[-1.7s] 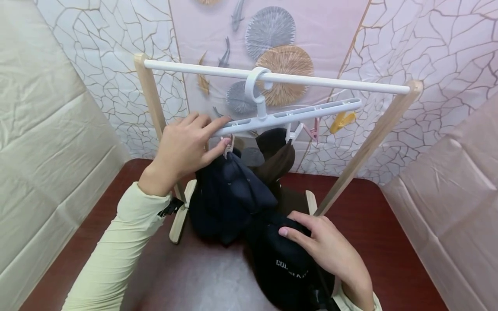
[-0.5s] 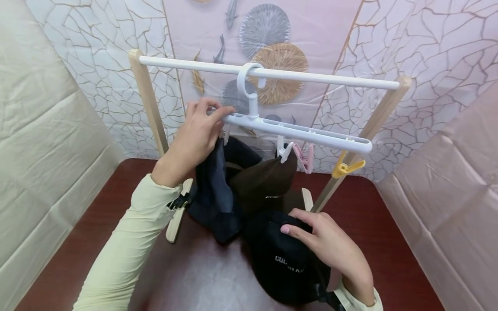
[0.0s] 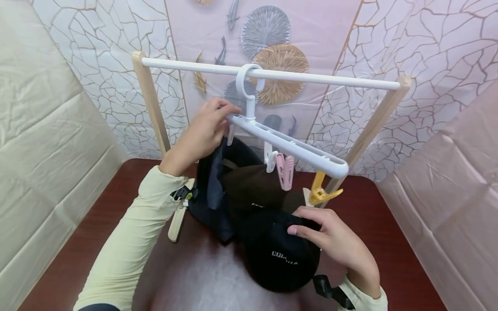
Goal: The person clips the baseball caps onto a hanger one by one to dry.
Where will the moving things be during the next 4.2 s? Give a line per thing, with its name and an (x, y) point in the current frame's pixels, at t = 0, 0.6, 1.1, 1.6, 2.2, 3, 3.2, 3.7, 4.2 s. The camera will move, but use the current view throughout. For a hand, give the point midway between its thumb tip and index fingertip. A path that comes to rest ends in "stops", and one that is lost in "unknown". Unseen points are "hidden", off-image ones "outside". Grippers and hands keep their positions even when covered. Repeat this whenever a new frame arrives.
black baseball cap: (280, 251) (277, 247) (267, 247) (258, 244) (258, 241) (252, 240) (255, 241) (253, 239) (247, 242)
left hand: (241, 118) (255, 117) (266, 116) (250, 125) (253, 179) (276, 169) (284, 168) (275, 169) (263, 171)
right hand: (292, 228) (289, 231) (279, 231) (271, 230) (273, 224) (263, 220) (262, 220) (263, 215) (259, 210)

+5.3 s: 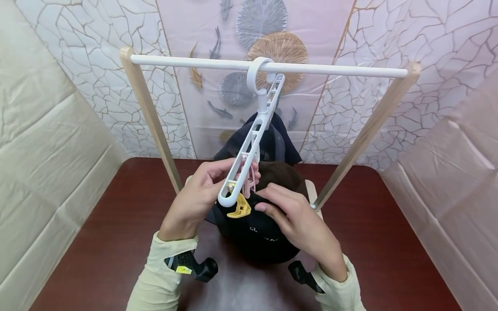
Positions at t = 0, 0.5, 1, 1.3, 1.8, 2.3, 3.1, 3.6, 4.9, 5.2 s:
white clip hanger: (262, 121) (259, 119) (259, 117) (259, 118) (256, 120) (254, 121) (243, 119) hidden (230, 113) (229, 113)
black baseball cap: (261, 230) (256, 230) (251, 233) (250, 235) (250, 236) (245, 251) (231, 247) hidden (187, 206) (187, 206)
left hand: (258, 174) (257, 174) (258, 173) (258, 179) (256, 187) (244, 196) (210, 191) unknown
right hand: (259, 204) (258, 199) (260, 196) (259, 197) (275, 190) (304, 169) (285, 164) (301, 165) (269, 196) (259, 201)

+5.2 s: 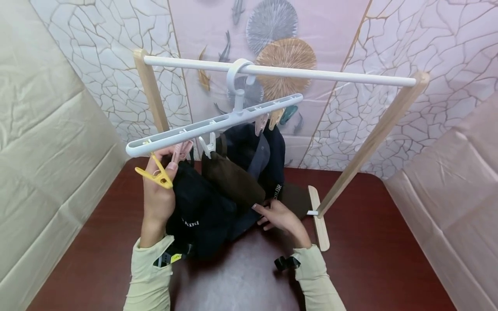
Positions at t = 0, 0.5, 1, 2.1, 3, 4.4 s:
black baseball cap: (199, 212) (206, 217) (225, 227) stops
navy Colorado baseball cap: (244, 222) (251, 224) (274, 228) (295, 223) (296, 268) (280, 273)
left hand: (184, 155) (190, 155) (181, 158) (203, 225) (300, 233) (282, 222)
right hand: (262, 205) (267, 201) (281, 200) (296, 196) (295, 237) (287, 234)

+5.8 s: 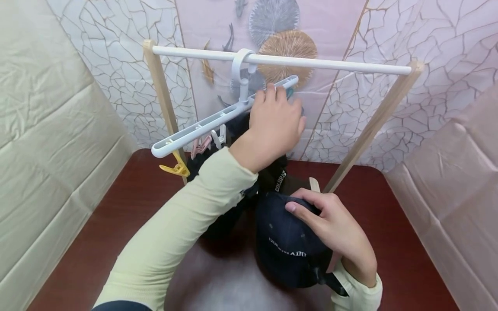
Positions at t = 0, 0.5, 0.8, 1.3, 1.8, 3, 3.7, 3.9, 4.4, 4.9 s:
white clip hanger: (244, 105) (240, 108) (239, 109) (243, 111) (246, 115) (263, 113) (261, 113) (264, 112) (260, 114) (259, 114)
black baseball cap: (199, 166) (199, 169) (191, 168) (192, 161) (189, 165) (213, 143) (214, 136) (224, 133) (225, 126) (238, 114)
navy Colorado baseball cap: (290, 241) (297, 239) (298, 238) (301, 236) (303, 237) (298, 238) (292, 242) (288, 241) (273, 251) (262, 247)
left hand: (302, 113) (292, 102) (293, 107) (304, 114) (312, 118) (322, 136) (301, 146) (298, 148) (296, 191) (282, 195)
right hand: (291, 206) (298, 206) (301, 204) (309, 201) (312, 212) (312, 212) (313, 213) (304, 212) (282, 217) (266, 224)

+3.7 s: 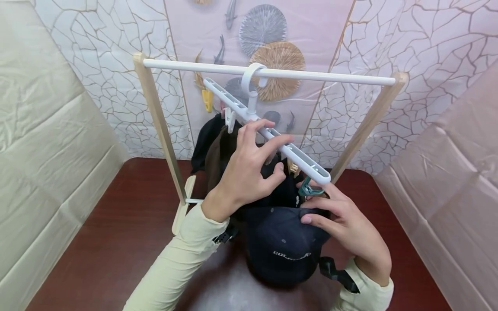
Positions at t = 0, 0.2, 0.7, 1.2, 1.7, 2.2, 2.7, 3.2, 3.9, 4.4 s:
black baseball cap: (206, 143) (216, 140) (215, 134) (229, 123) (238, 124) (236, 123) (235, 121) stops
navy Colorado baseball cap: (286, 245) (281, 244) (266, 255) (256, 251) (256, 246) (255, 242) (255, 244) (253, 240) (256, 238) (256, 236)
left hand: (291, 151) (288, 154) (287, 195) (274, 199) (262, 197) (262, 198) (261, 198) (256, 192) (261, 194) (262, 195)
right hand: (305, 216) (296, 216) (275, 220) (259, 228) (263, 230) (265, 225) (264, 230) (263, 224) (263, 214) (265, 212)

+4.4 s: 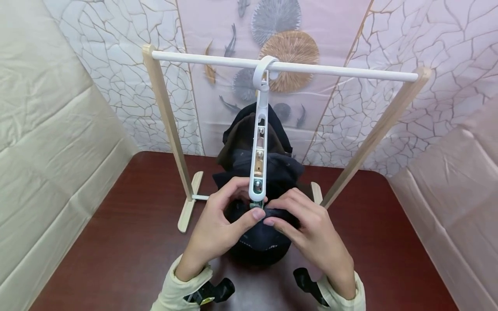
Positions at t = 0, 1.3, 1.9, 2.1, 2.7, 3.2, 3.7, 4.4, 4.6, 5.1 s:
white clip hanger: (261, 113) (261, 113) (262, 113) (260, 107) (261, 106) (265, 106) (268, 104) (267, 104) stops
black baseball cap: (246, 115) (246, 114) (284, 133) (286, 134) (292, 135) (301, 137) (305, 135) (299, 129) (298, 131) (304, 139)
navy Colorado baseball cap: (260, 238) (264, 244) (242, 239) (228, 229) (219, 215) (213, 207) (218, 203) (235, 218) (234, 217) (218, 214)
olive brown baseball cap: hidden hidden (290, 201) (290, 201) (290, 201) (282, 192) (285, 195) (286, 202) (283, 206) (278, 216)
left hand: (268, 197) (267, 200) (232, 182) (216, 171) (197, 158) (192, 149) (190, 148) (219, 155) (213, 152) (202, 145)
right hand: (271, 214) (293, 173) (294, 178) (300, 175) (294, 185) (293, 189) (302, 186) (305, 186) (303, 192) (299, 206)

